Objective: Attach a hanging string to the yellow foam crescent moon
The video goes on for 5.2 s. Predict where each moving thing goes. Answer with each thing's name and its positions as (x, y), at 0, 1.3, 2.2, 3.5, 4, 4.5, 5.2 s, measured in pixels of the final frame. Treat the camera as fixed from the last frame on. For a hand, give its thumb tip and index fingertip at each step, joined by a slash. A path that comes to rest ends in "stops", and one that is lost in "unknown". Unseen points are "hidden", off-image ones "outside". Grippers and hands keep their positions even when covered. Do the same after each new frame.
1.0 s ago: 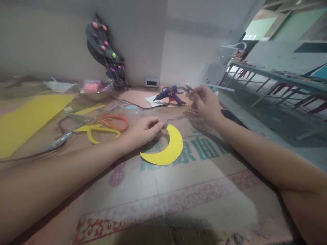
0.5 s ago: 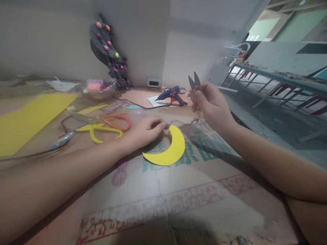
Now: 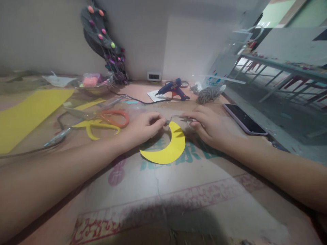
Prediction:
small thread snips: (187, 120) (177, 125) (177, 124) (181, 122) (187, 124) (188, 132) (190, 132)
left hand: (167, 120)/(164, 129) (168, 123)/(165, 131) (168, 122)/(164, 131) (168, 122)/(165, 131) (168, 119)/(165, 129) (168, 119)/(167, 126) (168, 124)/(173, 118)
right hand: (189, 122)/(181, 117) (181, 124)/(175, 122) (182, 125)/(175, 121) (183, 126)/(178, 118) (183, 127)/(183, 122) (182, 133)/(183, 133) (183, 133)/(188, 136)

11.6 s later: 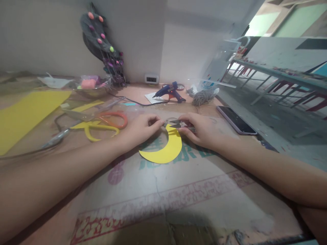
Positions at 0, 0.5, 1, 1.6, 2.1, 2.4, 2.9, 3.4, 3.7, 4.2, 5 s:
yellow foam crescent moon: (171, 152) (170, 154) (171, 154) (172, 154) (172, 150) (173, 150) (172, 152) (174, 152) (173, 156) (174, 158) (178, 136)
small thread snips: (180, 125) (176, 126) (178, 120) (181, 111) stops
left hand: (165, 122)/(162, 130) (168, 129)/(165, 130) (156, 111)/(153, 122) (161, 131)/(161, 130) (160, 126)/(165, 118) (160, 128)/(166, 118) (161, 126)/(166, 120) (163, 129)/(161, 130) (161, 128)/(162, 127) (163, 132)/(163, 131) (163, 123)/(165, 116)
right hand: (179, 128)/(177, 121) (177, 129)/(172, 121) (179, 125)/(174, 116) (185, 114)/(182, 103) (180, 122)/(184, 130) (174, 133)/(173, 129) (175, 131)/(177, 133) (175, 133)/(176, 133) (175, 133)/(178, 136) (175, 132)/(177, 134) (183, 117)/(186, 124)

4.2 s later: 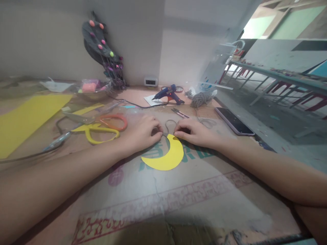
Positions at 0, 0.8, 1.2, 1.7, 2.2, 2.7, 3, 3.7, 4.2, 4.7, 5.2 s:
yellow foam crescent moon: (173, 159) (177, 138) (184, 122) (175, 156) (175, 154) (175, 153) (176, 153) stops
small thread snips: (179, 113) (179, 113) (179, 113) (179, 113) (179, 113) (179, 113) (179, 113) (185, 113) (188, 119) (180, 122) (179, 128)
piece of grey yarn: (170, 121) (170, 117) (182, 109) (168, 121) (166, 121) stops
left hand: (162, 134)/(162, 133) (162, 125)/(164, 119) (163, 115)/(160, 129) (169, 124)/(166, 129) (167, 122)/(165, 130) (167, 123)/(165, 132) (167, 123)/(164, 131) (166, 124)/(163, 131) (167, 122)/(163, 131) stops
right hand: (174, 134)/(176, 136) (182, 119)/(184, 126) (191, 106)/(192, 116) (177, 130)/(179, 135) (177, 129)/(179, 135) (177, 129)/(179, 134) (183, 117)/(183, 122) (192, 110)/(185, 107) (185, 122)/(179, 117) (184, 125)/(173, 121) (179, 132)/(174, 127)

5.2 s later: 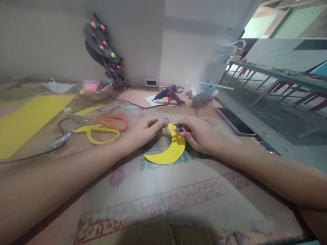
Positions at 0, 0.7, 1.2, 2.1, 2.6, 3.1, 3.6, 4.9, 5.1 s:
yellow foam crescent moon: (174, 152) (172, 157) (173, 158) (173, 159) (173, 158) (174, 159) (174, 157) (173, 154) (173, 154)
left hand: (166, 122)/(161, 132) (167, 123)/(163, 134) (167, 123)/(164, 134) (167, 125)/(164, 135) (167, 124)/(164, 135) (167, 124)/(163, 135) (167, 124)/(165, 135) (168, 126)/(168, 126) (169, 130)/(169, 126)
right hand: (179, 133)/(175, 128) (178, 131)/(174, 128) (178, 130)/(175, 126) (178, 130)/(175, 127) (177, 131)/(174, 126) (177, 130)/(175, 127) (178, 129)/(175, 125) (180, 133)/(179, 135) (179, 134)/(180, 136)

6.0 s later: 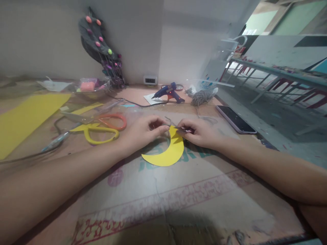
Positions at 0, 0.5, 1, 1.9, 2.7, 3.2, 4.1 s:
small thread snips: (183, 130) (183, 131) (176, 129) (174, 128) stops
left hand: (169, 127)/(167, 128) (166, 124)/(164, 133) (167, 123)/(162, 132) (167, 125)/(163, 133) stops
right hand: (179, 132)/(178, 134) (180, 133)/(177, 134) (178, 131)/(174, 126) (176, 132)/(174, 128) stops

